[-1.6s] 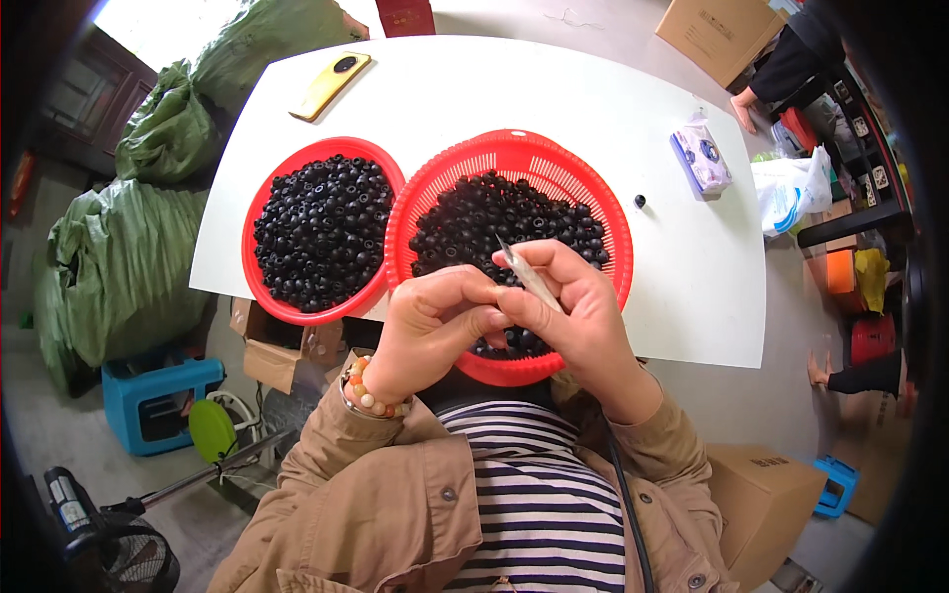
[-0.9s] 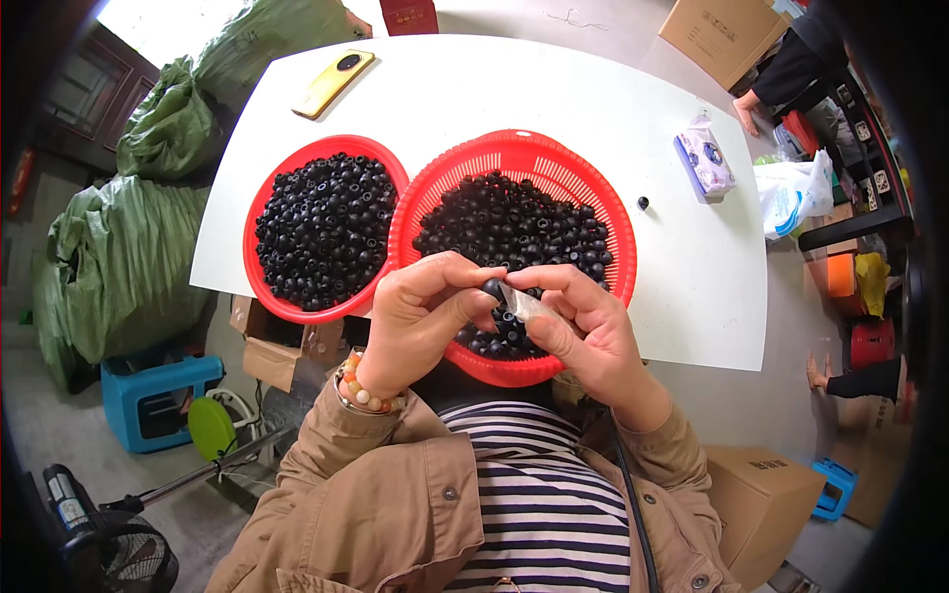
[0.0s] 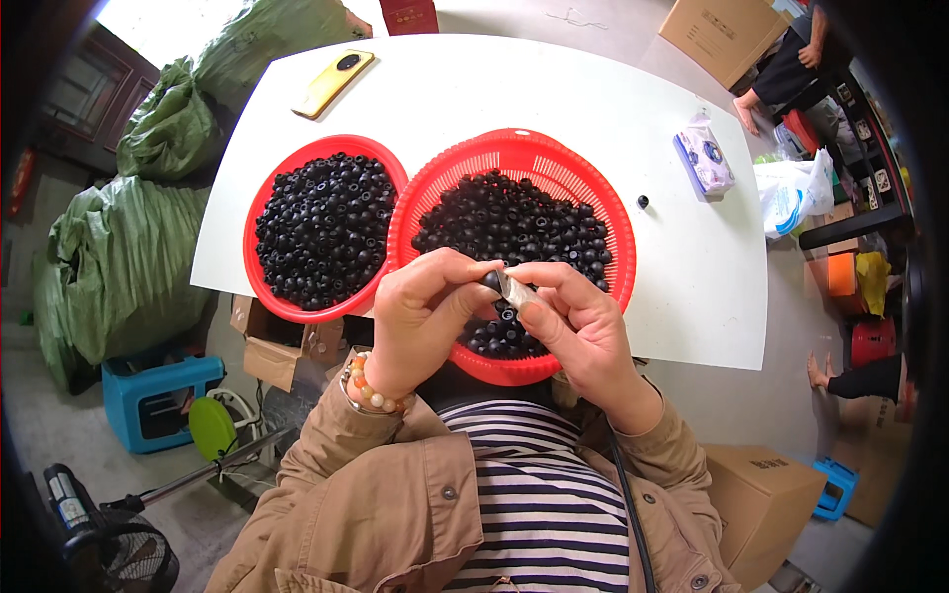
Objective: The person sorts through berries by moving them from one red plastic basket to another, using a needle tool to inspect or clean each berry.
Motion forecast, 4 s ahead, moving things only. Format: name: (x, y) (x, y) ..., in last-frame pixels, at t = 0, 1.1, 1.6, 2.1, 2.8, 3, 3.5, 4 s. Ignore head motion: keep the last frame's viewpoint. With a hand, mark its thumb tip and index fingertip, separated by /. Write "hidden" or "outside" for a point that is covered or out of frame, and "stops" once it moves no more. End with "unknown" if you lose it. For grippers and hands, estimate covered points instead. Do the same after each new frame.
small tape-wrapped needle tool: (519, 294) (530, 291) (539, 272) (580, 261) (583, 260) (584, 260) (572, 281) (547, 299)
small black berry: (491, 280) (490, 307) (510, 311) hidden hidden hidden hidden hidden
left hand: (488, 287)/(494, 268) (466, 285)/(496, 310) (497, 289)/(512, 323) (318, 236)/(329, 245) (425, 291)/(427, 278) (446, 310)/(456, 292) (478, 303)/(473, 292) (498, 302)/(508, 288)
right hand: (529, 309)/(511, 278) (536, 307)/(515, 267) (514, 291)/(518, 297) (552, 269)/(557, 274) (558, 267)/(563, 271) (558, 270)/(561, 269) (547, 285)/(548, 275) (515, 311)/(514, 301)

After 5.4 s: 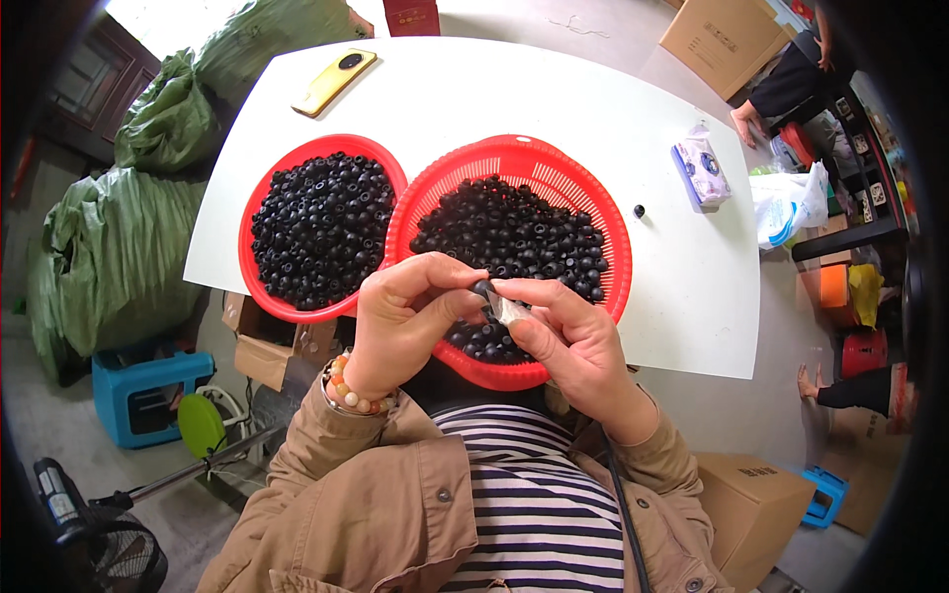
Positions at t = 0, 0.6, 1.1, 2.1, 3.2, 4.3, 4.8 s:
small tape-wrapped needle tool: (507, 310) (507, 307) (515, 298) (550, 286) (518, 311) stops
small black berry: (482, 288) (486, 288) (493, 288) (501, 293) (483, 287) stops
right hand: (519, 327)/(500, 292) (514, 325)/(502, 292) (526, 315)/(508, 290) (523, 295)/(521, 296) (521, 328)/(506, 285) stops

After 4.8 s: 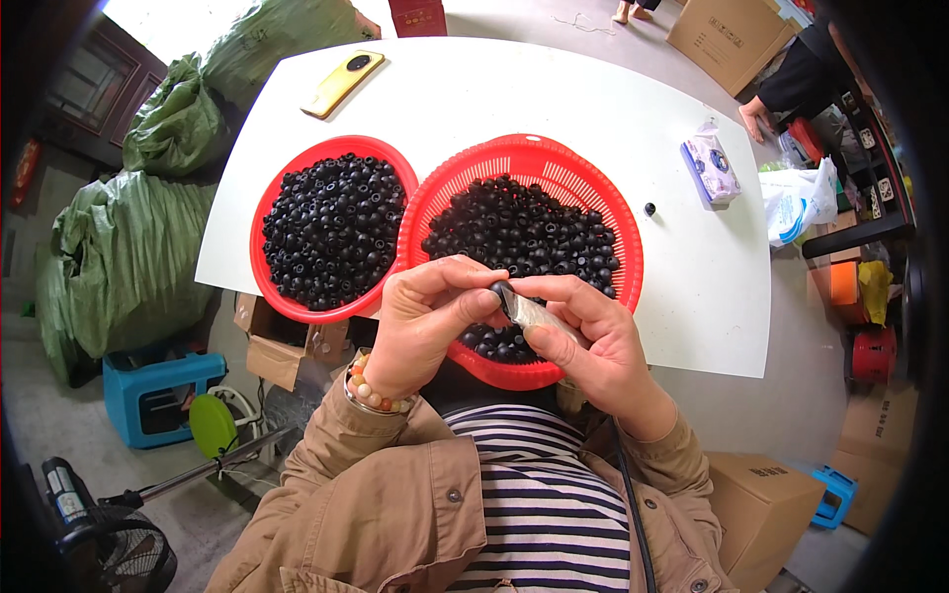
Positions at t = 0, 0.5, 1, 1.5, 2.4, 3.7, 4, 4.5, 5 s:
small tape-wrapped needle tool: (531, 313) (528, 311) (545, 269) (577, 256) (583, 264) (581, 262) (569, 280) (537, 301) (522, 314)
small black berry: (498, 289) (497, 290) (510, 299) (466, 269) (355, 244) hidden hidden hidden hidden
small black berry: hidden hidden hidden hidden hidden (534, 289) (533, 302) (497, 283) (498, 282)
left hand: (492, 297)/(504, 275) (495, 298)/(501, 278) (501, 302)/(511, 285) (461, 275)/(480, 255) (350, 246)/(345, 233) (518, 293)/(532, 282) (524, 305)/(538, 293) (477, 278)/(491, 271) (477, 281)/(491, 274)
right hand: (532, 330)/(517, 287) (532, 328)/(514, 293) (553, 283)/(529, 259) (564, 273)/(558, 254) (564, 282)/(567, 255) (578, 274)/(556, 269) (552, 296)/(551, 296) (551, 313)/(533, 285) (527, 334)/(516, 286)

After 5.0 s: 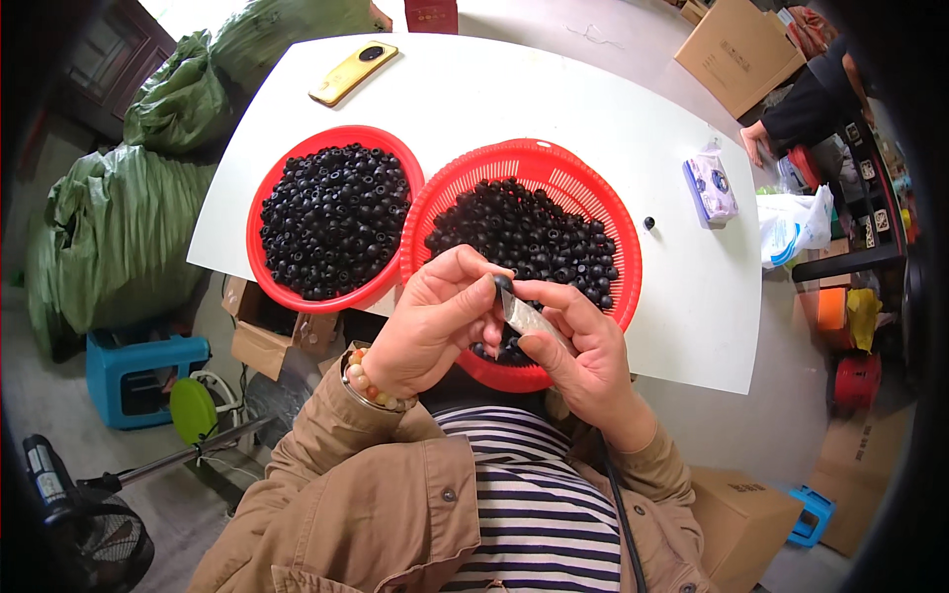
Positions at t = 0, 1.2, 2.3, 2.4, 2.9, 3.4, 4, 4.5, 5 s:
small tape-wrapped needle tool: (525, 316) (524, 311) (525, 305) (531, 302) (573, 302) (565, 278) (530, 314) (531, 306) (567, 295)
small black berry: (503, 283) (502, 281) (508, 281) (509, 284) (506, 288) (514, 301) (503, 290) (506, 291) hidden
left hand: (482, 280)/(496, 274) (490, 279)/(500, 273) (496, 282)/(504, 277) (497, 285)/(505, 279) (480, 267)/(506, 287) (496, 277)/(516, 306) (481, 265)/(501, 291) (485, 268)/(504, 290) (520, 298)/(522, 324)
right hand: (529, 337)/(521, 288) (530, 328)/(514, 285) (534, 323)/(523, 292) (535, 319)/(521, 290) (552, 323)/(554, 270) (552, 294)/(538, 282) (536, 329)/(521, 283) (542, 325)/(519, 286) (542, 310)/(548, 308)

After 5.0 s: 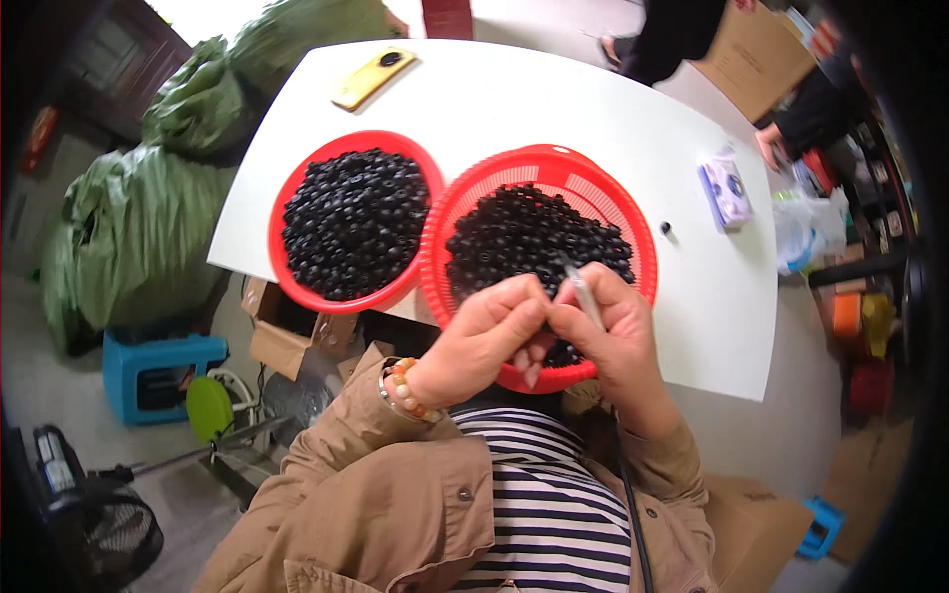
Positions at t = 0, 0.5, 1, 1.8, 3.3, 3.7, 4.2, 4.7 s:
small tape-wrapped needle tool: (586, 298) (626, 278) (616, 288) (621, 286) (594, 281) (559, 324) (555, 320) (550, 314)
left hand: (539, 301)/(540, 326) (440, 227)/(454, 230) (325, 219)/(318, 213) (527, 309)/(538, 296) (537, 301)/(539, 280) (518, 300)/(532, 274) (515, 297)/(525, 279) (521, 298)/(527, 283)
right hand: (561, 313)/(566, 311) (600, 286)/(606, 290) (588, 292)/(594, 290) (592, 291)/(598, 289) (589, 296)/(578, 302) (558, 342)/(547, 293) (554, 335)/(543, 291) (554, 329)/(544, 293)

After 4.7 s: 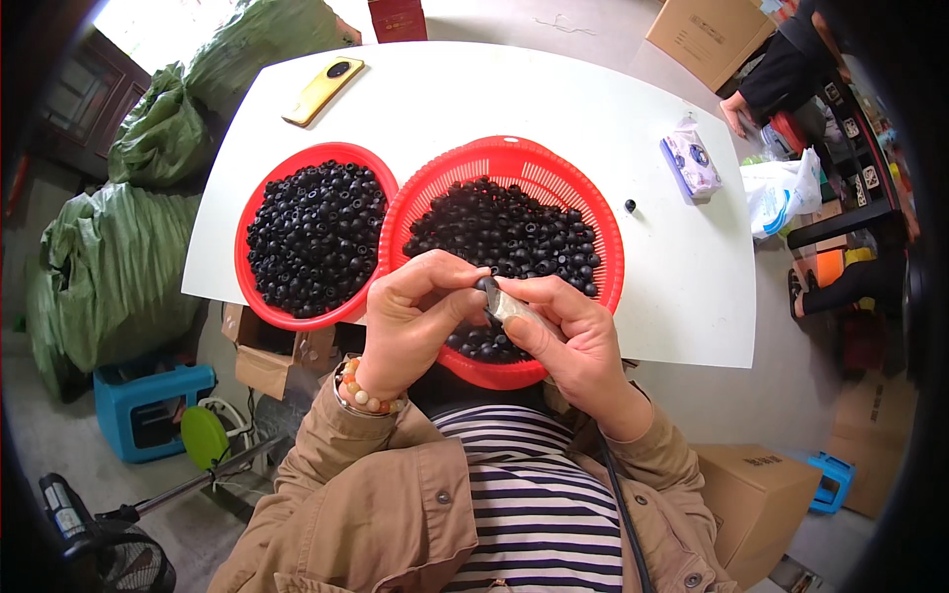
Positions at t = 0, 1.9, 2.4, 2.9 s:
small tape-wrapped needle tool: (510, 308) (560, 255) (581, 261) (578, 266)
left hand: (480, 295)/(484, 280) (298, 233)/(293, 228) (475, 308)/(483, 298) (464, 309)/(461, 298)
right hand: (515, 324)/(502, 288) (542, 272)/(540, 262) (558, 272)/(557, 260) (552, 276)/(554, 264)

